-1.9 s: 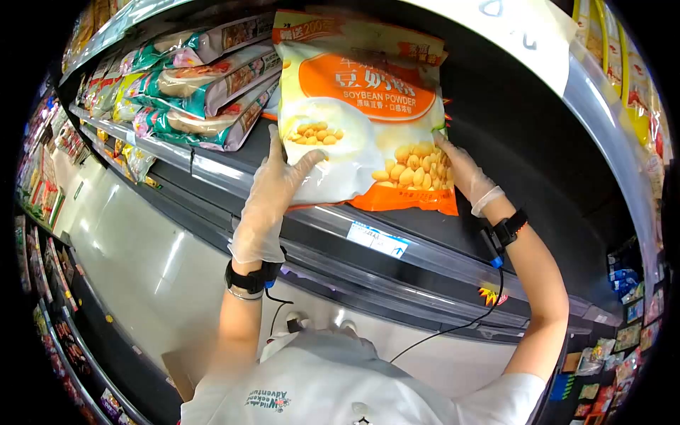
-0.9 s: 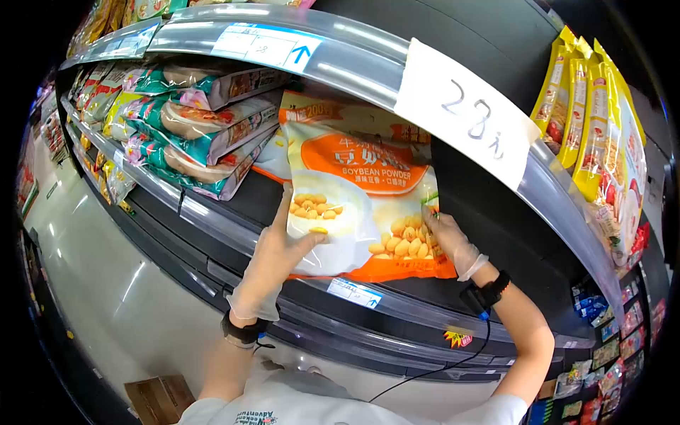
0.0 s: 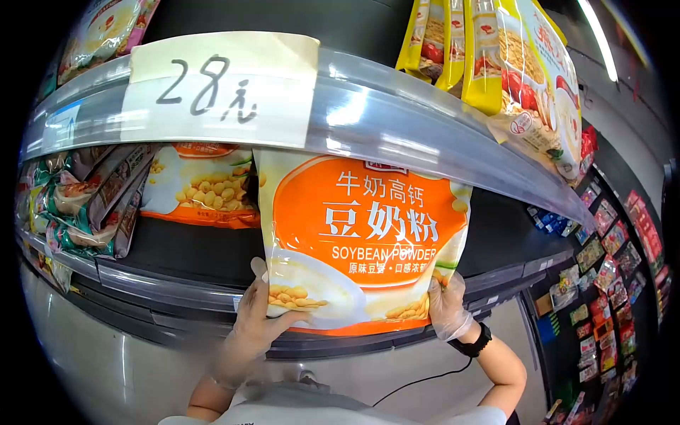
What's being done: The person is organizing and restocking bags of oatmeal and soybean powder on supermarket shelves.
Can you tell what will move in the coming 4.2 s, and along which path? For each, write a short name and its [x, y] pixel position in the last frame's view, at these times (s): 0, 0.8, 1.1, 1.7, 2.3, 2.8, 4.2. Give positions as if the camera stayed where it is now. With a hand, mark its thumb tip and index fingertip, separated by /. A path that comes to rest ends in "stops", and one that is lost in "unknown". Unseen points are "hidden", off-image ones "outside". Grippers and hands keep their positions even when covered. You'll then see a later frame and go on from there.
orange soybean powder bag: [361, 234] [363, 239] [370, 235] [396, 220] [427, 228] [419, 235] [427, 229]
left hand: [304, 316]/[272, 268] [310, 319]/[276, 269] [312, 317]/[280, 277] [355, 283]/[329, 242] [394, 260]/[373, 226] [362, 277]/[363, 259] outside
right hand: [423, 273]/[421, 267] [425, 278]/[423, 270] [428, 275]/[425, 269] [450, 250]/[439, 254] [475, 237]/[463, 243] [489, 250]/[490, 243] [354, 353]/[368, 337]

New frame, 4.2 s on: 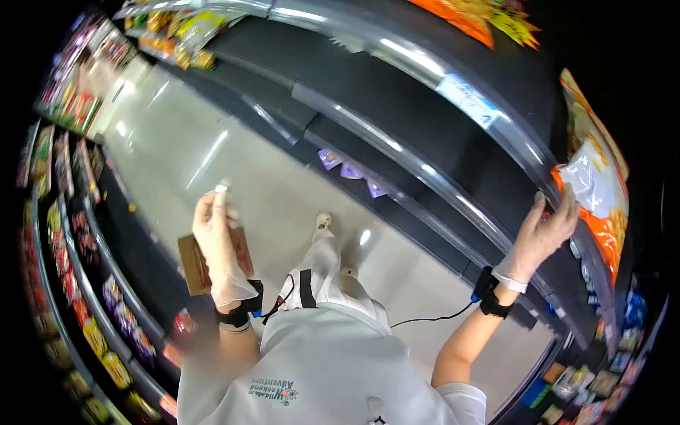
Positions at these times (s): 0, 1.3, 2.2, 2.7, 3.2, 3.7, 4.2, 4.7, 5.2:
yellow and white soybean powder bag: hidden hidden [197, 27] [219, 36] [202, 30] [185, 24] stops
red and white soybean powder bag: hidden [178, 21] [178, 21] [178, 21] [178, 21] [175, 23] [162, 24] [164, 32] [162, 32]
left hand: [217, 189]/[221, 187] [111, 156]/[107, 170] [123, 60]/[117, 69] [138, 46]/[132, 53] [135, 53]/[130, 59] [129, 43]/[124, 48] [137, 40]/[134, 44] [155, 39]/[162, 37] [149, 35]/[157, 36]
right hand: [545, 192]/[568, 183] [274, 70]/[283, 85] [194, 52]/[196, 57] [231, 51]/[232, 54] [198, 48]/[195, 56] [171, 31]/[171, 41] [156, 37]/[155, 43] [155, 59]/[153, 66] [160, 58]/[162, 66]

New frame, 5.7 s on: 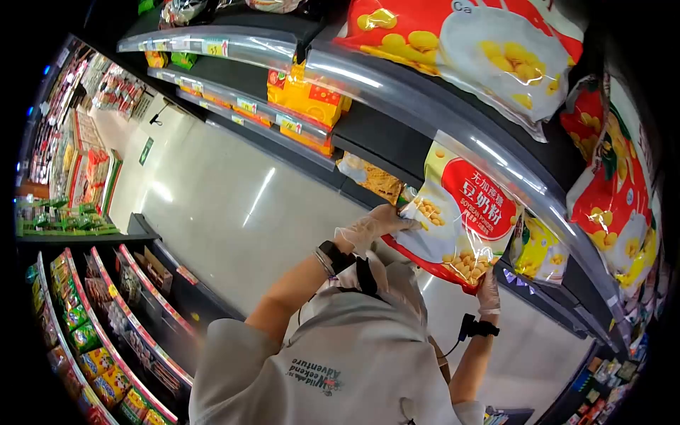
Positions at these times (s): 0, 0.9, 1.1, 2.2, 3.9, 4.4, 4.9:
red and white soybean powder bag: [459, 216] [434, 228] [412, 279] [393, 360] [388, 359] [390, 367] [396, 380]
left hand: [418, 223]/[411, 215] [386, 239]/[376, 230] [385, 280]/[379, 264] [382, 356]/[379, 341] [367, 350]/[366, 343] [371, 358]/[367, 350] [380, 371]/[376, 360]
right hand: [488, 263]/[478, 255] [447, 286]/[442, 272] [434, 321]/[433, 307] [406, 379]/[404, 370] unknown

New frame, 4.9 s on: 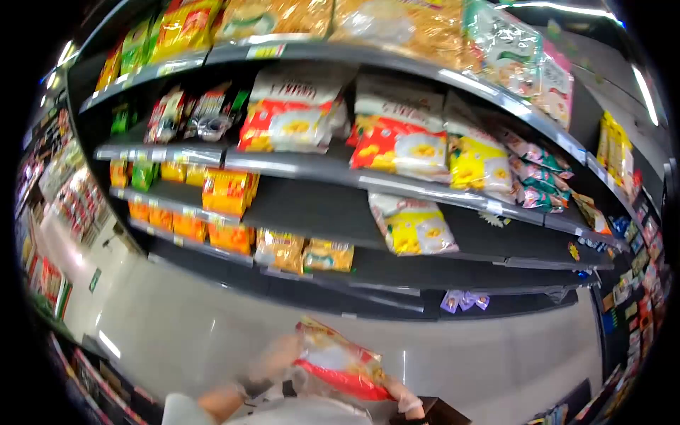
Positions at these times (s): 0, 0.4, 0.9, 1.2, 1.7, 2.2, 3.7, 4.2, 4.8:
red and white soybean powder bag: [338, 361] [337, 277] [317, 231] [320, 218] [305, 217] stops
yellow oatmeal bag with orange handle: [279, 250] [279, 250] [279, 250] [279, 250] [279, 250] [279, 250] [275, 251] [272, 271] [267, 274]
left hand: [309, 341]/[306, 340] [294, 266]/[294, 252] [283, 230]/[286, 226] [286, 198]/[290, 194] [268, 203]/[269, 200] [242, 264]/[243, 265] [266, 268]/[266, 273] [259, 285]/[262, 290] [258, 285]/[258, 288]

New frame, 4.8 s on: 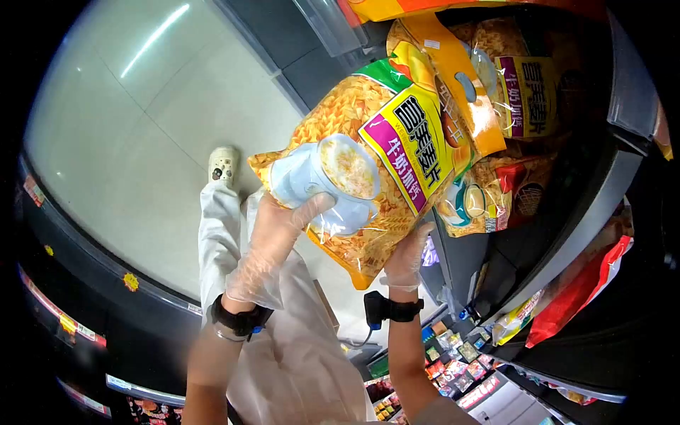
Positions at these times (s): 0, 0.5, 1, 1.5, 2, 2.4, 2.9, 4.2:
yellow oatmeal bag with orange handle: [377, 159] [372, 152] [383, 166] [368, 219] [385, 240] [398, 236] [483, 340] outside
left hand: [331, 195]/[313, 163] [318, 181]/[305, 163] [311, 185]/[297, 163] [290, 180]/[286, 169] [262, 176]/[283, 165] [261, 163]/[273, 149] [249, 222]/[260, 204] outside
right hand: [434, 222]/[401, 193] [416, 203]/[397, 181] [413, 200]/[395, 183] [417, 214]/[407, 195] [413, 220]/[408, 198] [408, 219]/[407, 198] [436, 251]/[407, 231] outside/[377, 412]

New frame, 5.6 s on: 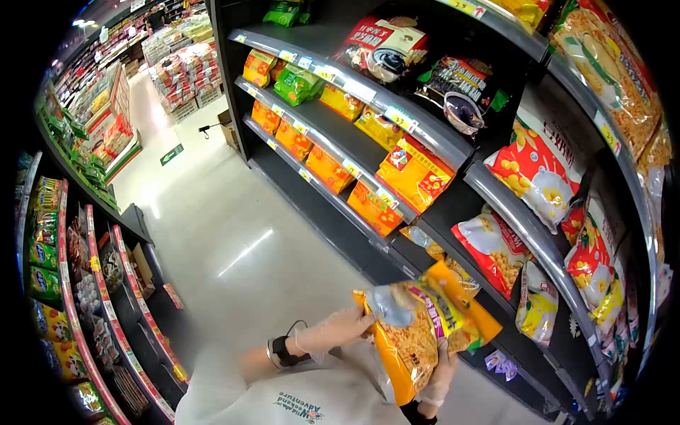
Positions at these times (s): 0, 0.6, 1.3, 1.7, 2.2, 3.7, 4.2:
yellow oatmeal bag with orange handle: [423, 327] [417, 280] [458, 269] [496, 306] [380, 235] [231, 104] [270, 157]
left hand: [382, 313]/[370, 322] [352, 299]/[357, 284] [389, 320]/[388, 294] [408, 338]/[430, 311] [302, 261]/[328, 238] [217, 139]/[234, 119] [219, 126]/[236, 117]
right hand: [446, 337]/[435, 334] [435, 316]/[426, 316] [460, 322]/[462, 312] unknown

